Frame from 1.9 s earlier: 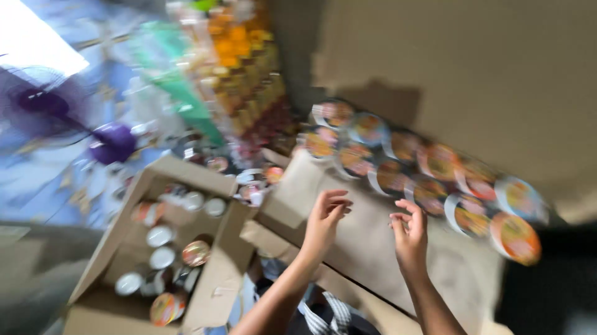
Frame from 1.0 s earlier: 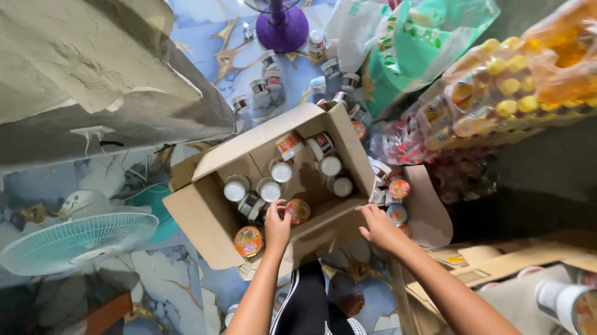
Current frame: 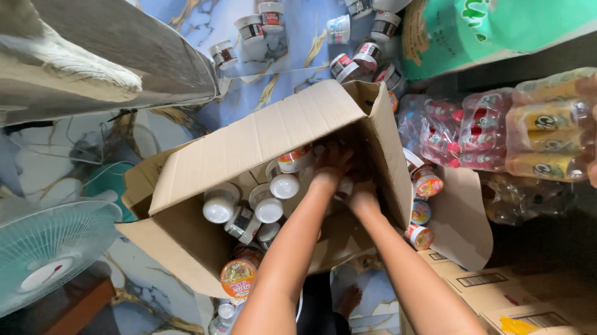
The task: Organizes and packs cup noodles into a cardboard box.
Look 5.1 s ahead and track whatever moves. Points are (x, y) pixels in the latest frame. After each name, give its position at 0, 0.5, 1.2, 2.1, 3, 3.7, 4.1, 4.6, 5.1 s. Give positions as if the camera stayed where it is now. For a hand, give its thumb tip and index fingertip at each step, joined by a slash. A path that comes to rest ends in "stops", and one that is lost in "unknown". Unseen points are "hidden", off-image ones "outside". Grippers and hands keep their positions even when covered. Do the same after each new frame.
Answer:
dark-lidded noodle cup: (334, 154) (314, 185) (306, 217) (310, 211) (285, 230) (328, 286) outside outside outside
orange-lidded noodle cup: (344, 187) (325, 216) (325, 211) (325, 197) (323, 209) (390, 220) outside outside outside
left hand: (356, 164)/(353, 153) (324, 203)/(302, 191) (295, 222)/(300, 215) (298, 216)/(303, 209) (274, 239)/(281, 229) (300, 291)/(306, 242) outside outside outside
right hand: (337, 194)/(358, 180) (335, 198)/(342, 203) (324, 200)/(325, 195) (328, 205)/(329, 202) (325, 222)/(317, 218) (386, 242)/(368, 234) outside outside outside

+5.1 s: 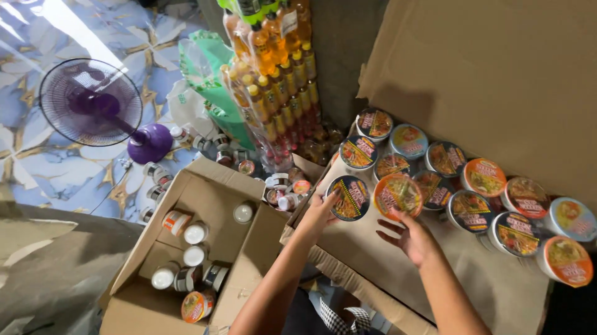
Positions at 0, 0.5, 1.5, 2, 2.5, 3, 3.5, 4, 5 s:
dark-lidded noodle cup: (348, 198) (334, 185) (333, 179) stops
orange-lidded noodle cup: (397, 196) (375, 207) (371, 198) stops
orange-lidded noodle cup: (175, 221) (175, 221) (175, 221) (175, 221) (175, 221) (175, 221) (179, 218) (175, 234) (206, 230)
dark-lidded noodle cup: (244, 213) (244, 213) (244, 213) (244, 213) (244, 213) (251, 206) (251, 209) (246, 210) (226, 212)
left hand: (335, 192)/(333, 191) (329, 191)/(327, 186) (308, 206)/(301, 190) (210, 253)/(203, 249) (201, 269)/(191, 267) (192, 232)/(177, 220) (195, 226)/(189, 213) (196, 233)/(172, 240) (209, 238)/(208, 238)
right hand: (402, 210)/(394, 207) (393, 219)/(386, 216) (362, 222)/(370, 206) (235, 255)/(227, 247) (251, 233)/(250, 221) (258, 213)/(262, 198) (256, 215)/(262, 197) (257, 214)/(256, 201) (232, 208)/(238, 201)

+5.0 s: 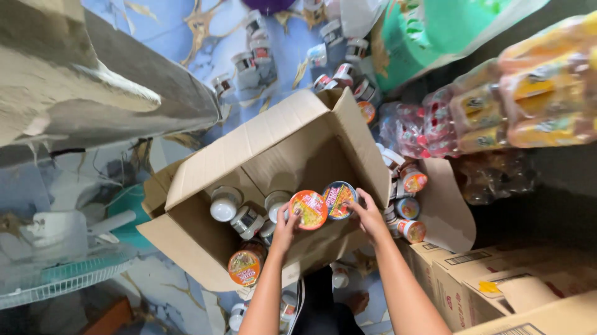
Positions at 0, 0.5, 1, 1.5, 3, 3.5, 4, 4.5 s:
orange-lidded noodle cup: (307, 210) (305, 227) outside outside outside outside outside outside
dark-lidded noodle cup: (340, 200) (364, 211) outside outside outside outside outside outside
left hand: (298, 212)/(293, 202) (287, 233)/(291, 211) outside/(403, 303) outside outside outside outside outside
right hand: (349, 202)/(356, 188) (385, 221)/(380, 204) outside outside outside outside outside outside

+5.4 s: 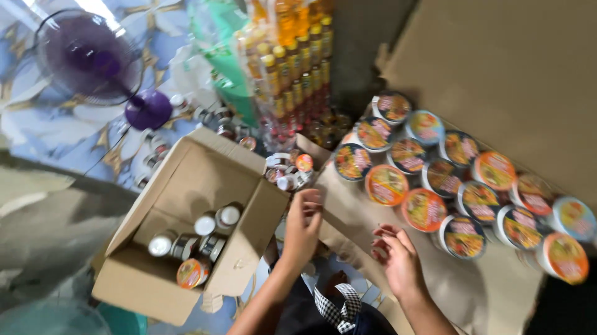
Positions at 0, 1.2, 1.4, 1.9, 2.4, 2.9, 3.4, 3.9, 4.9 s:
orange-lidded noodle cup: (192, 273) (192, 262) (198, 261) (200, 256) (196, 236) (175, 208) (161, 199) (205, 195) (437, 264)
dark-lidded noodle cup: (229, 216) (229, 216) (231, 212) (241, 215) (235, 207) (205, 184) (202, 168) (258, 164) (477, 282)
left hand: (322, 213)/(320, 196) (204, 263)/(184, 263) (213, 261)/(188, 262) (215, 254)/(189, 256) (208, 233)/(186, 246) (183, 214)/(169, 215) (155, 210)/(152, 200) (196, 207)/(191, 187) (429, 261)/(431, 236)
right hand: (388, 238)/(385, 228) (240, 218)/(241, 208) (243, 220)/(239, 203) (241, 222)/(251, 203) (238, 203)/(246, 196) (216, 170)/(210, 171) (205, 154)/(198, 149) (271, 163)/(262, 159) (481, 290)/(461, 279)

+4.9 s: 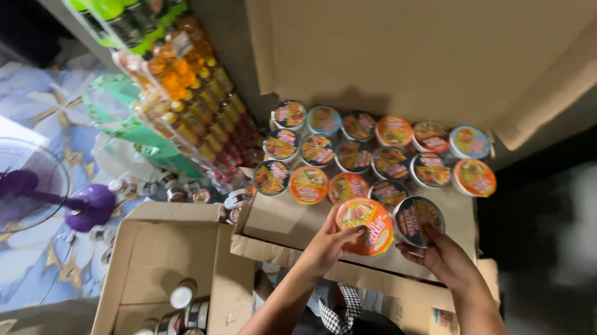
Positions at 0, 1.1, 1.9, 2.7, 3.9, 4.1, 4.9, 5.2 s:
orange-lidded noodle cup: (364, 226) (418, 213) (420, 208) stops
dark-lidded noodle cup: (419, 221) (464, 219) stops
light blue noodle cup: outside outside outside outside outside outside (149, 319) (160, 320)
light blue noodle cup: (183, 295) (183, 295) (183, 295) (183, 295) (183, 295) (183, 295) (183, 281) (220, 264)
left hand: (358, 227)/(355, 203) (412, 228)/(399, 216) (404, 217)/(398, 212) (404, 237)/(406, 231) outside/(173, 334) outside (171, 312)/(145, 325) (176, 308)/(156, 326)
right hand: (428, 226)/(412, 225) (465, 229)/(472, 222) (467, 234)/(474, 225) (435, 243)/(434, 235) (204, 299)/(200, 296) (211, 292)/(203, 286) (204, 286)/(184, 289) (229, 272)/(222, 260)

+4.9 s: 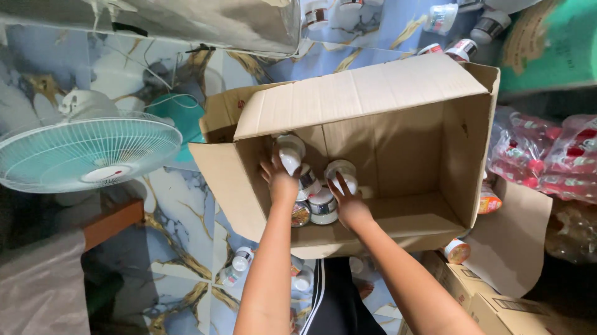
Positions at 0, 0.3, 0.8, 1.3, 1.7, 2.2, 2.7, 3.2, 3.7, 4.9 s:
light blue noodle cup: (288, 154) (285, 153) (291, 166) (309, 188) (354, 209) outside outside outside outside outside
light blue noodle cup: (341, 178) (358, 191) (358, 190) (358, 213) (419, 291) outside outside outside outside outside
left hand: (300, 173)/(278, 145) (300, 162)/(275, 144) (298, 176)/(274, 161) (292, 194)/(288, 183) (301, 221)/(337, 201) outside outside outside outside outside
right hand: (340, 208)/(330, 180) (349, 205)/(362, 188) (350, 195)/(369, 184) (382, 225)/(368, 194) outside/(427, 232) outside outside outside outside outside

